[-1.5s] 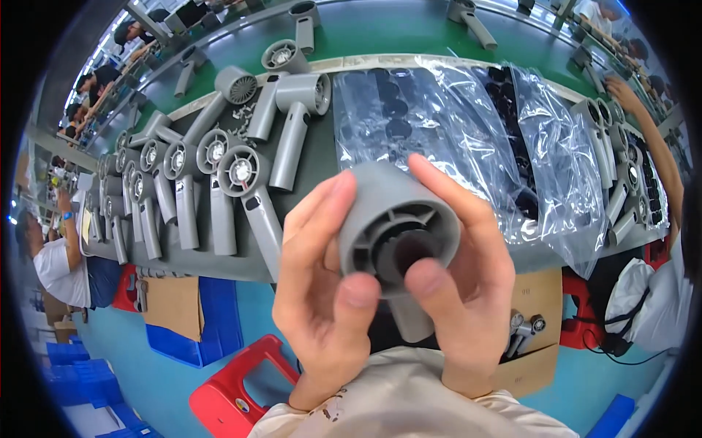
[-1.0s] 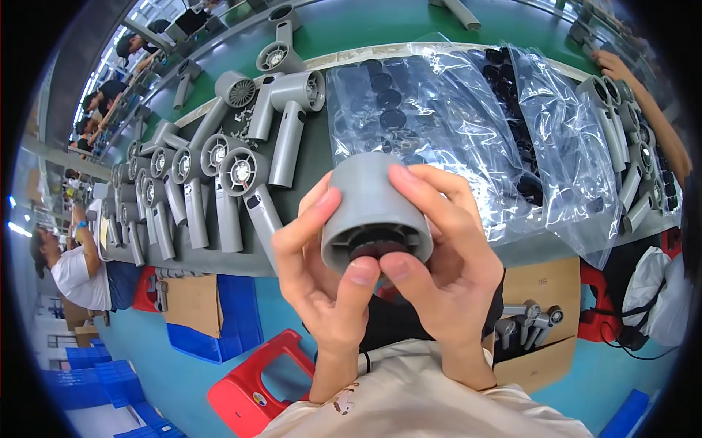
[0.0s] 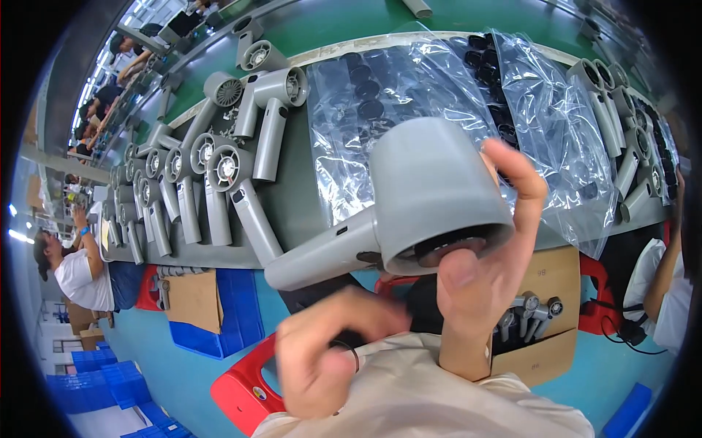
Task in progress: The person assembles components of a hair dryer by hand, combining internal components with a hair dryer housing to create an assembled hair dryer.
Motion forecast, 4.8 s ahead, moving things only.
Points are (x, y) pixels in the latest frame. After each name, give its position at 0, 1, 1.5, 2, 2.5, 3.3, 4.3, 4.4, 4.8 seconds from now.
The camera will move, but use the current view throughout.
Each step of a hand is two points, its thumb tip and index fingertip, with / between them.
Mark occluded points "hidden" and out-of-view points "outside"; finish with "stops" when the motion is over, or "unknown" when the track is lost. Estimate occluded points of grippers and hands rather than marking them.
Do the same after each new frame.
gray hair dryer housing: (411, 208) (378, 192) (421, 160) (449, 154) (462, 186) (448, 183) (420, 214) (423, 208) (467, 221)
round black cap: (452, 247) (421, 224) (445, 225) (456, 205) (451, 230) (422, 208) (419, 257) (424, 240) (505, 231)
left hand: (329, 361)/(367, 321) (426, 235)/(361, 134) (424, 231)/(372, 150) (446, 201)/(391, 136) (441, 246)/(389, 143) (423, 224)/(315, 128) (401, 273)/(360, 177) (410, 270)/(370, 176) (445, 266)/(367, 152)
right hand: (424, 286)/(472, 133) (415, 234)/(457, 149) (436, 232)/(474, 136) (459, 206)/(464, 140) (453, 238)/(453, 140) (460, 240)/(452, 174) (427, 295)/(459, 157) (424, 299)/(460, 161) (536, 217)/(501, 152)

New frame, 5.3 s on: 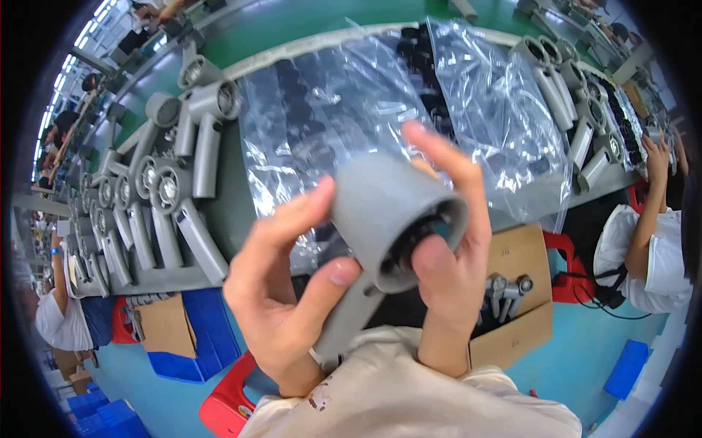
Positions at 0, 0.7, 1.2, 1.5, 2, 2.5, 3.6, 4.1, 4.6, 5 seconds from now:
gray hair dryer housing: (384, 235) (378, 223) (436, 226) hidden (221, 8) (134, 88) stops
round black cap: (419, 243) (439, 257) (521, 256) outside hidden hidden hidden hidden hidden hidden
gray hair dryer housing: (189, 46) (189, 46) (189, 46) (173, 61) (161, 73) (156, 79) (95, 255) (130, 246) (294, 174) (293, 189)
left hand: (346, 263)/(313, 192) (451, 270)/(351, 161) (365, 318)/(318, 188) outside/(211, 17) (205, 45)/(202, 54) (154, 84)/(141, 84) (98, 280)/(103, 260) (145, 277)/(138, 255) (308, 238)/(257, 203) (317, 246)/(260, 215)
right hand: (407, 258)/(418, 143) (485, 267)/(456, 171) (555, 249)/(514, 162) (517, 178)/(496, 116) (535, 209)/(542, 168) (343, 81)/(340, 76) (178, 150)/(178, 149) (170, 122)/(171, 116) (353, 118)/(325, 105) (286, 158)/(255, 143)

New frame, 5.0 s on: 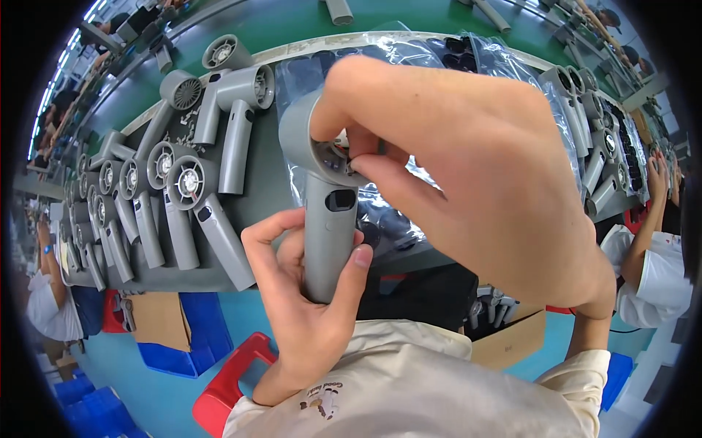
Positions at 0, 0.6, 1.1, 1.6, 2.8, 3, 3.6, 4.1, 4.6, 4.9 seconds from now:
gray hair dryer housing: (329, 186) (343, 174) (381, 145) (418, 138) (364, 166) (363, 175) (373, 193) (379, 202) (370, 198) (371, 192)
round black cap: hidden hidden hidden (474, 121) (462, 138) (457, 162) (482, 174) (463, 187) (447, 191) (440, 191)
left hand: (365, 251)/(303, 215) (361, 238)/(310, 205) (352, 191)/(363, 167) (407, 182)/(389, 149) (373, 186)/(333, 139) (310, 167)/(334, 142) (285, 196)/(308, 125) (280, 225)/(312, 126) (285, 220)/(304, 128) (314, 218)/(304, 129)
right hand: (368, 162)/(353, 142) (390, 124)/(395, 100) (498, 138)/(492, 121) (478, 125)/(474, 108) (462, 149)/(463, 114) (492, 158)/(462, 125) (507, 200)/(498, 108) (460, 238)/(498, 160) (442, 240)/(474, 176) (437, 243)/(464, 174)

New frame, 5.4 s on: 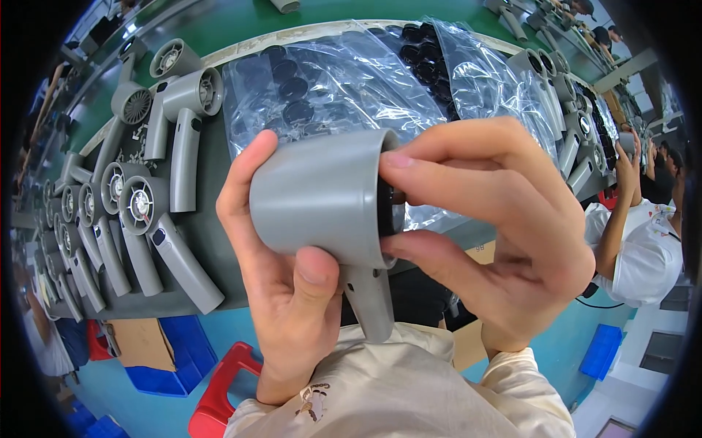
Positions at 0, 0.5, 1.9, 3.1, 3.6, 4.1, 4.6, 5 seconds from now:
gray hair dryer housing: (332, 219) (348, 208) (396, 224) (360, 299) (367, 374) (460, 267) (388, 253) (411, 247)
round black cap: (388, 204) (376, 184) (393, 285) hidden hidden (499, 306) (464, 303) (435, 300)
left hand: (301, 261)/(252, 138) (254, 212)/(273, 125) (367, 317)/(284, 182) (369, 386)/(386, 288) (380, 393)/(393, 361) (437, 391)/(392, 308) (419, 322)/(300, 168) (354, 367)/(307, 196)
right hand: (403, 236)/(411, 165) (381, 212)/(395, 110) (396, 318)/(430, 174) (340, 357)/(372, 229) (361, 391)/(362, 337) (522, 352)/(507, 157) (426, 340)/(438, 185) (400, 332)/(501, 156)

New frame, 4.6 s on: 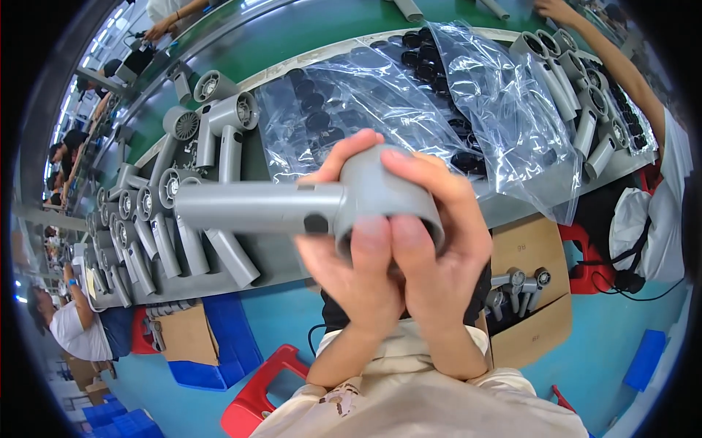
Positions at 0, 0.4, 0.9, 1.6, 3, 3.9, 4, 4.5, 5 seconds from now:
gray hair dryer housing: (351, 206) (378, 207) (340, 207) (332, 210) (362, 335) (316, 347) (312, 348) (293, 352) (232, 379)
round black cap: (429, 254) (406, 254) (343, 262) (327, 246) hidden hidden hidden (282, 358) (236, 389)
gray hair dryer housing: (182, 85) (182, 85) (182, 85) (182, 85) (182, 85) (132, 134) (100, 128) (133, 384) (167, 406)
left hand: (359, 247)/(301, 159) (312, 281)/(314, 182) (338, 293)/(283, 161) (304, 261)/(289, 179) (375, 359)/(382, 330) (139, 139)/(122, 134) (118, 136)/(104, 137) (151, 372)/(153, 379) (182, 377)/(188, 374)
right hand: (385, 279)/(394, 156) (373, 279)/(461, 127) (347, 303)/(391, 147) (324, 268)/(375, 150) (363, 364)/(368, 294) (362, 342)/(353, 323) (357, 346)/(351, 339) (312, 366)/(275, 332) (200, 367)/(197, 342)

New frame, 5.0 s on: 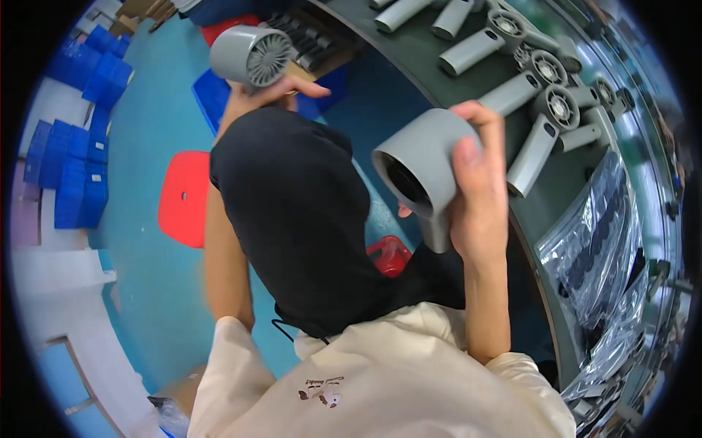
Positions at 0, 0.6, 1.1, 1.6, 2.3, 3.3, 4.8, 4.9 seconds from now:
gray hair dryer housing: (428, 175) (465, 167) (568, 194) (551, 229) (514, 218) (478, 181) (635, 108) (630, 108)
round black cap: (404, 182) hidden hidden (567, 210) (519, 196) hidden (642, 93) (636, 96)
gray hair dryer housing: (252, 60) (303, 39) (282, 52) (295, 51) (289, 51) (291, 48) (607, 135) (601, 129)
left hand: (287, 74)/(291, 83) (366, 57)/(346, 77) (356, 68)/(341, 88) (333, 67)/(317, 80) (324, 63)/(317, 76) (305, 61)/(309, 76) (519, 210)/(525, 168) (495, 219)/(501, 170)
right hand: (474, 137)/(446, 108) (487, 118)/(469, 104) (608, 159)/(580, 131) (605, 158)/(580, 143) (583, 151)/(530, 127) (501, 118)/(493, 111) (637, 103)/(637, 112) (625, 96)/(629, 111)

